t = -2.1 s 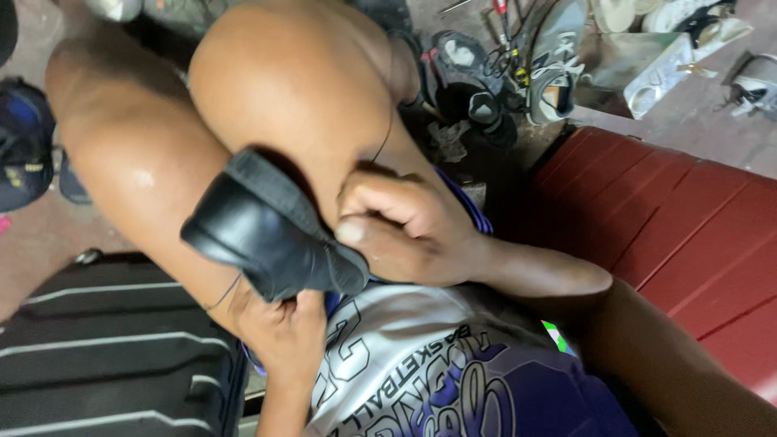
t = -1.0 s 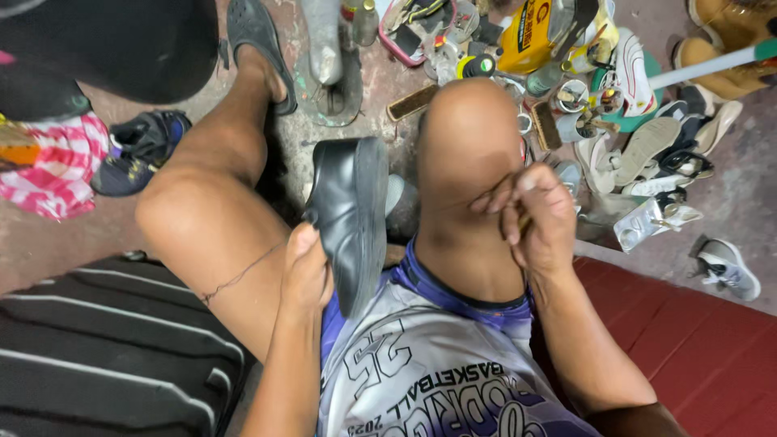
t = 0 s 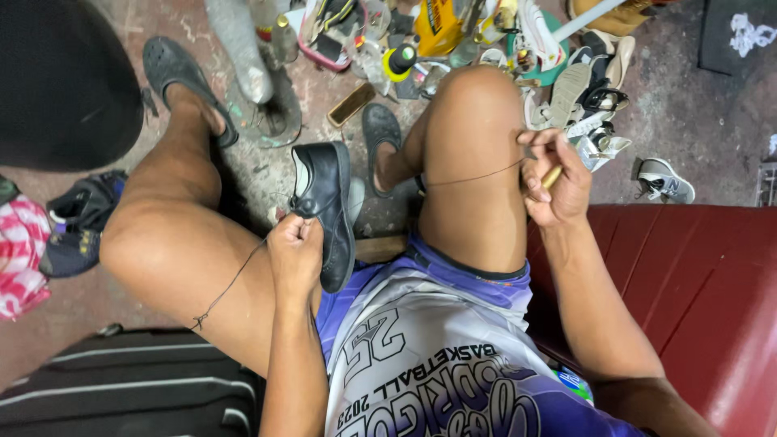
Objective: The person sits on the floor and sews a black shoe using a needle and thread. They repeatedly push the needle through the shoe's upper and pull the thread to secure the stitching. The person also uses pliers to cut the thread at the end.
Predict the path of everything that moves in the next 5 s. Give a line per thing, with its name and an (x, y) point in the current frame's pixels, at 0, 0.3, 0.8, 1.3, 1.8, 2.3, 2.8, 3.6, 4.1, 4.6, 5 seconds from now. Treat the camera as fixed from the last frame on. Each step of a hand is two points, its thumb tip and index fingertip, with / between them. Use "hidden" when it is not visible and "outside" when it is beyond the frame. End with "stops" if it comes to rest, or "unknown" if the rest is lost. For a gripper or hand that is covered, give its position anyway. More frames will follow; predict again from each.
black leather shoe: (324, 209) (328, 212) (335, 228) (321, 174) (344, 186) (353, 166) (351, 156) (353, 156) (355, 163) (347, 150) (363, 134)
wooden-handled sewing awl: (552, 176) hidden hidden hidden (429, 139) (414, 134) stops
large metal scissors: (490, 147) (490, 147) (490, 147) (490, 147) (490, 147) (492, 135) (490, 137) (486, 142) (479, 138) (465, 129) (449, 123)
black thread: (237, 277) (237, 275) (261, 243) (281, 233) (298, 224) hidden hidden hidden hidden hidden hidden
left hand: (316, 219)/(315, 238) (319, 222)/(317, 239) (329, 216)/(329, 232) (327, 211)/(325, 211) (342, 204)/(340, 212) (348, 173)/(352, 178) (356, 161)/(360, 166) (356, 157)/(355, 162) (361, 167)/(363, 166) (366, 167)/(363, 163) (359, 147)/(360, 144)
right hand: (565, 139)/(546, 144) (509, 165)/(496, 169) (460, 189)/(447, 183) (437, 156)/(430, 152) (426, 147)/(422, 142) (482, 153)/(492, 150) (484, 155)/(497, 154) (471, 161)/(483, 161) (487, 156)/(478, 153) (453, 154)/(448, 161) (420, 145)/(416, 153)

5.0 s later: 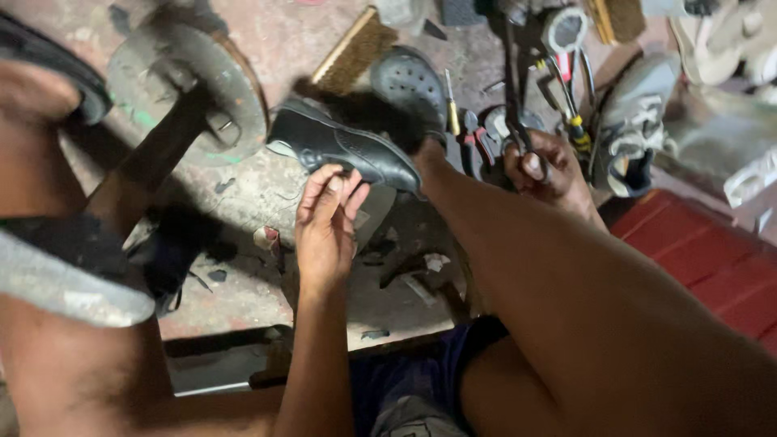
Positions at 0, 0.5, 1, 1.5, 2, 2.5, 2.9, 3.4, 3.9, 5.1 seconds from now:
black leather shoe: (342, 148) (366, 74) (355, 63) (368, 66) (364, 69) (338, 46) (344, 56) (362, 82) (324, 307) (98, 425)
large metal scissors: (515, 103) (498, 125) (441, 136) (401, 100) (393, 103) (436, 139) (523, 47) (458, 15) (742, 314) hidden
left hand: (336, 179)/(339, 167) (375, 112)/(370, 101) (378, 85)/(350, 90) (372, 79)/(348, 82) (372, 79)/(345, 90) (354, 89)/(338, 70) (349, 82)/(345, 91) (343, 111)/(347, 70) (281, 330)/(309, 274) outside/(70, 415)
right hand: (454, 131)/(445, 142) (456, 159)/(456, 163) (489, 179)/(493, 184) (436, 134)/(468, 160) (425, 132)/(455, 152) (478, 176)/(478, 177) (487, 120)/(478, 98) (418, 94)/(413, 52) (610, 296)/(554, 184) outside/(251, 430)

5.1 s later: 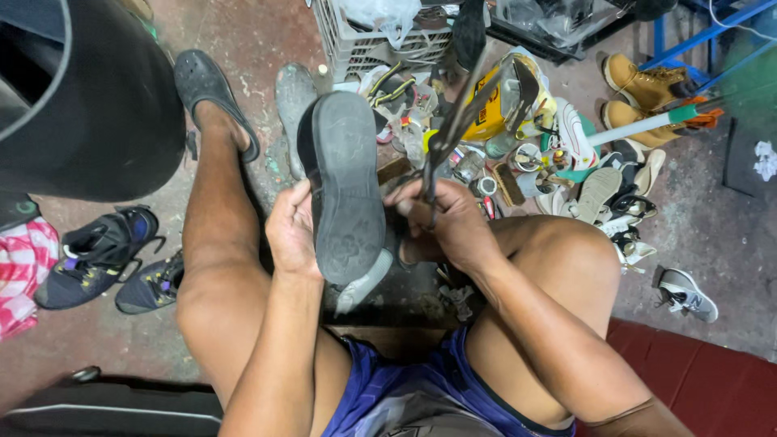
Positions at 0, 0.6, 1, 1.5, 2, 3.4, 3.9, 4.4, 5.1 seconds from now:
black leather shoe: (344, 185) (324, 177) (355, 185) (369, 177) (375, 171) (332, 159) (330, 162) (321, 157) (331, 159)
large metal scissors: (447, 131) (424, 140) (423, 147) (431, 141) (423, 152) (392, 260) stops
black thread: hidden hidden hidden hidden hidden (294, 178) (298, 186) (298, 195) hidden
left hand: (300, 184)/(344, 170) (299, 181)/(333, 171) (318, 182)/(364, 177) (347, 184)/(359, 180) (370, 180)/(354, 187) (302, 182)/(301, 169) (317, 194)/(322, 190) (326, 198)/(327, 196) (315, 204)/(323, 201)
right hand: (402, 207)/(398, 205) (393, 206)/(383, 183) (400, 204)/(393, 185) (429, 208)/(421, 201) (408, 219)/(404, 215) (428, 318)/(427, 321) (428, 311)/(422, 320) (421, 315)/(424, 316) (442, 311)/(442, 318)

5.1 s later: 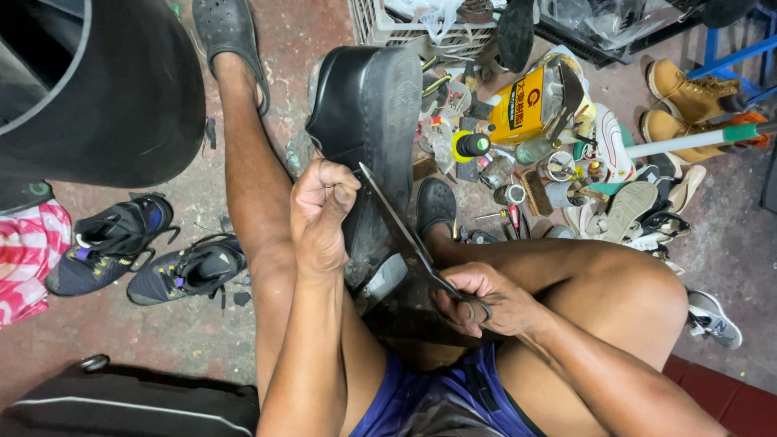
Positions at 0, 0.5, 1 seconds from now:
black leather shoe: (367, 140) (386, 140) (416, 227)
large metal scissors: (420, 249) (507, 211) outside
left hand: (346, 185)/(351, 183) (357, 183)/(366, 138) (417, 243)/(429, 187)
right hand: (466, 311)/(459, 317) (556, 308)/(490, 294) outside/(707, 261)

